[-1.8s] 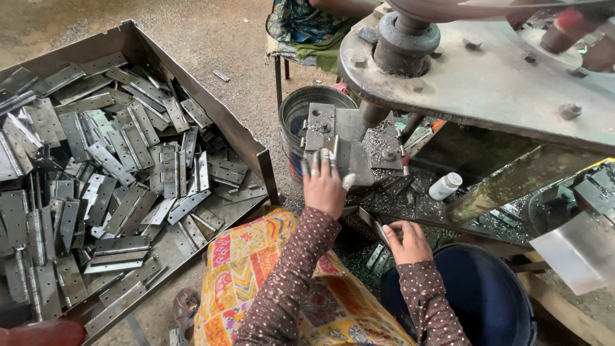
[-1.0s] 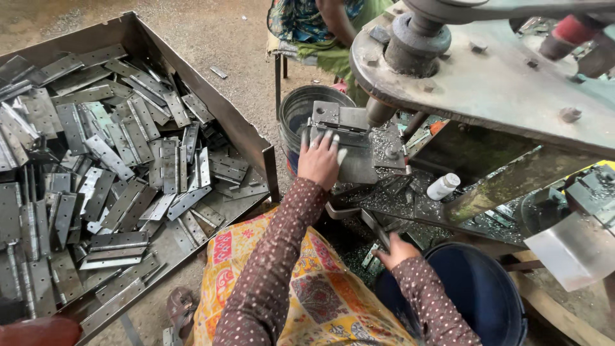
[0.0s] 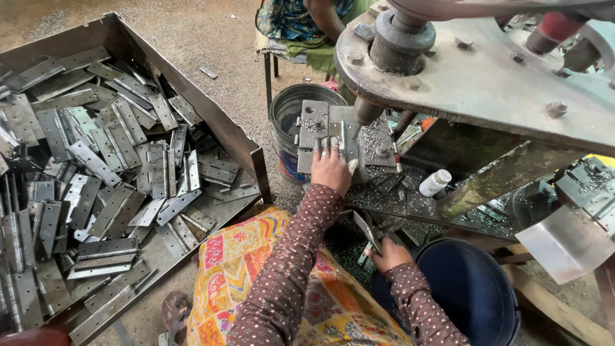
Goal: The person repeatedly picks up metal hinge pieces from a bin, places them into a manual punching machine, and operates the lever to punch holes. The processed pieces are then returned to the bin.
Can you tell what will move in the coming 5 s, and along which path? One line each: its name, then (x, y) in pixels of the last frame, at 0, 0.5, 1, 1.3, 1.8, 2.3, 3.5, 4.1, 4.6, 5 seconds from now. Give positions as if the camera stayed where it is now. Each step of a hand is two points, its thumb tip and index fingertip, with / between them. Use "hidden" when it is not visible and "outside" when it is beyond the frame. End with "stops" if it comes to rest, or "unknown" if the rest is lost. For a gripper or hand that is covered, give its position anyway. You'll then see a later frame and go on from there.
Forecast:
metal machine lever handle: (367, 231) (367, 228) (365, 221) (366, 230) (362, 238) (366, 225) (381, 226) hidden hidden (364, 222)
steel hinge with holes: (342, 140) (346, 141) (339, 142) (344, 131) (343, 132) (340, 123) (334, 117) stops
steel hinge with holes: (162, 170) (162, 170) (162, 170) (162, 170) (162, 170) (162, 170) (162, 170) (191, 208) (296, 162) (336, 164)
left hand: (342, 161)/(337, 155) (346, 167)/(342, 164) (341, 167)/(336, 164) (339, 163)/(336, 162) (348, 159)/(340, 161) (341, 154)/(337, 155) (192, 190)/(174, 179) (193, 208)/(178, 207) (293, 190)/(296, 179) (339, 190)/(336, 175)
right hand: (367, 252)/(383, 246) (369, 247)/(384, 241) (363, 245)/(381, 241) (365, 254)/(380, 242) (362, 256)/(378, 250) (366, 251)/(383, 247) (375, 242)/(388, 242) unknown

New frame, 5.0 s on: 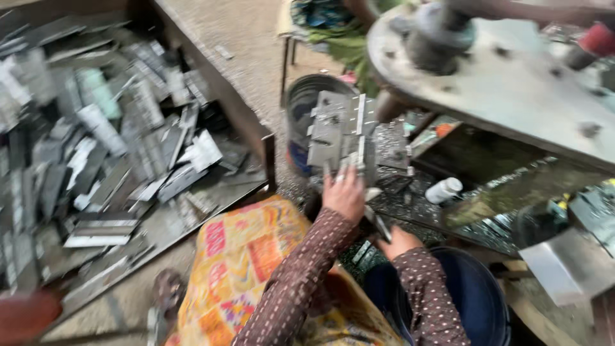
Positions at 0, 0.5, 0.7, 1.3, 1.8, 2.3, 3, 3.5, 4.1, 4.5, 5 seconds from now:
metal machine lever handle: (379, 224) (370, 240) (370, 238) (370, 243) (368, 244) (373, 241) (383, 234) (381, 233) (376, 238) stops
steel hinge with holes: (359, 161) (363, 158) (364, 154) (364, 147) (367, 136) (365, 124) (378, 194) (350, 158) (366, 160) (365, 161) (369, 142)
left hand: (361, 189)/(359, 173) (357, 184)/(354, 175) (357, 184)/(354, 175) (354, 183)/(352, 178) (363, 167)/(360, 163) (359, 156)/(357, 154) (368, 210)/(370, 194) (368, 177)/(364, 167) (366, 181)/(361, 168) (365, 184)/(360, 172) (362, 173)/(359, 165)
right hand: (376, 239)/(389, 233) (367, 257)/(383, 257) (366, 257)/(380, 255) (364, 265)/(378, 261) (367, 259)/(383, 255) (370, 259)/(387, 255) (381, 243)/(395, 238) (380, 246)/(394, 242) (377, 257)/(388, 249) (371, 262)/(383, 259) (369, 264)/(383, 258)

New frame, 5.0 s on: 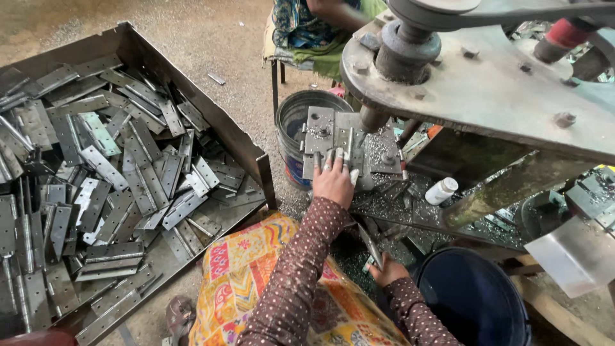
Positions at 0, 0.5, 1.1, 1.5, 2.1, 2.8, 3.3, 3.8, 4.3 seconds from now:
metal machine lever handle: (370, 245) (367, 251) (366, 249) (380, 245) (378, 240) (374, 234) (370, 237) (372, 229) (368, 243)
steel hinge with holes: (350, 148) (350, 145) (348, 131) (344, 127) stops
shiny steel hinge with holes: (202, 177) (202, 177) (202, 177) (202, 177) (196, 171) (346, 170) (346, 161) stops
left hand: (346, 179)/(343, 172) (349, 173)/(347, 167) (346, 160)/(343, 157) (316, 193)/(314, 178) (202, 181)/(202, 172) (354, 201)/(351, 187) (347, 195)/(342, 186) (345, 197)/(341, 187) (341, 193)/(338, 185)
right hand: (367, 269)/(381, 261) (367, 268)/(383, 259) (367, 261)/(383, 251) (376, 262)/(392, 263) (375, 258)/(388, 258) (370, 251)/(390, 251) (369, 256)/(387, 254) (369, 250)/(387, 249) (367, 259)/(380, 257)

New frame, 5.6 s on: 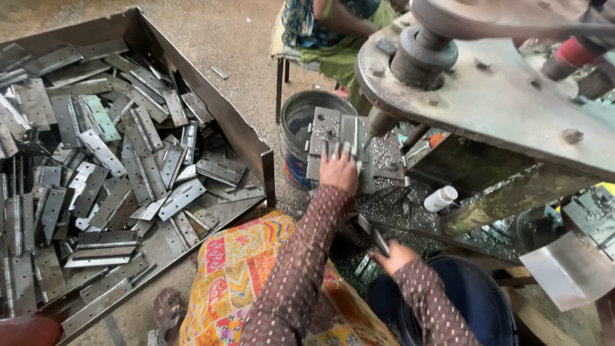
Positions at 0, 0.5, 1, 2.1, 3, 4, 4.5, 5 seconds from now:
metal machine lever handle: (374, 235) (370, 243) (377, 239) (370, 245) (365, 245) (363, 248) (379, 232) (383, 236)
shiny steel hinge with holes: (355, 137) (354, 128) (370, 197) (356, 156) (349, 151) (346, 130) (352, 128) (352, 128)
left hand: (351, 168)/(349, 167) (351, 157)/(348, 158) (367, 211)/(367, 199) (363, 177)/(352, 169) (347, 183)/(342, 175) (345, 162)/(342, 160) (248, 183)/(235, 165) (184, 194)/(183, 187)
right hand: (373, 257)/(390, 254) (366, 262)/(381, 266) (373, 251)/(390, 251) (368, 261)/(383, 260) (364, 265)/(378, 264) (361, 263)/(381, 251) (378, 253)/(392, 256) (380, 255)/(396, 261)

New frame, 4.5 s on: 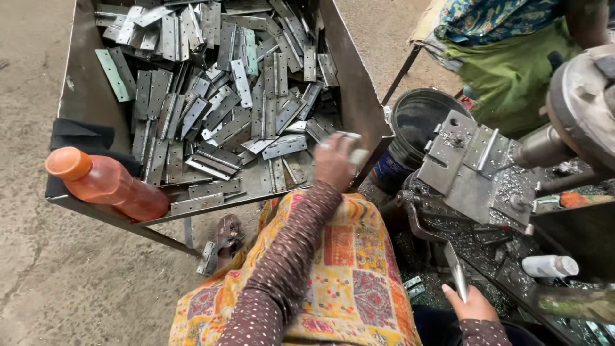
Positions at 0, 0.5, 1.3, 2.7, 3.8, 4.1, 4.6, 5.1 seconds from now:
metal machine lever handle: (455, 271) (458, 277) (455, 271) (444, 271) (442, 278) (446, 271) (437, 275) (433, 280)
steel hinge with holes: (284, 146) (287, 143) (480, 200) (481, 171) (487, 171) (484, 172) (485, 168) (496, 158)
left hand: (355, 163)/(352, 141) (289, 147)/(290, 140) (464, 208)/(455, 184) (459, 202)/(454, 196) (470, 196)/(465, 193) (465, 199)/(460, 197) (465, 203)/(461, 200) (470, 186)/(467, 184)
right hand: (445, 290)/(458, 301) (447, 294)/(460, 308) (446, 284)/(465, 296) (428, 293)/(443, 301) (430, 294)/(448, 306) (433, 287)/(453, 297) (427, 292)/(442, 298) (426, 295)/(444, 300)

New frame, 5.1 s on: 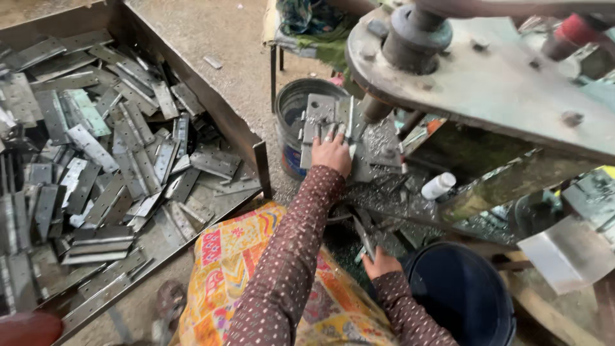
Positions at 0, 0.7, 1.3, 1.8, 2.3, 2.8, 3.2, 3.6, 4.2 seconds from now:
metal machine lever handle: (363, 236) (376, 221) (370, 216) (376, 224) (372, 217) (369, 218) (365, 230) stops
steel hinge with holes: (350, 117) (367, 188) (343, 141) (341, 144) (344, 151) (350, 146) (348, 143) (349, 136) (348, 124)
left hand: (344, 148)/(343, 147) (348, 195)/(355, 183) (358, 172)/(357, 159) (379, 194)/(376, 169) (332, 162)/(325, 151) (351, 172)/(345, 165) (344, 166)/(336, 158) (346, 161)/(343, 157) (347, 153)/(345, 150)
right hand: (363, 252)/(378, 248) (381, 219)/(394, 216) (379, 221)/(393, 215) (379, 227)/(390, 218) (378, 226)/(389, 222) (374, 233)/(387, 226) (362, 250)/(377, 243) stops

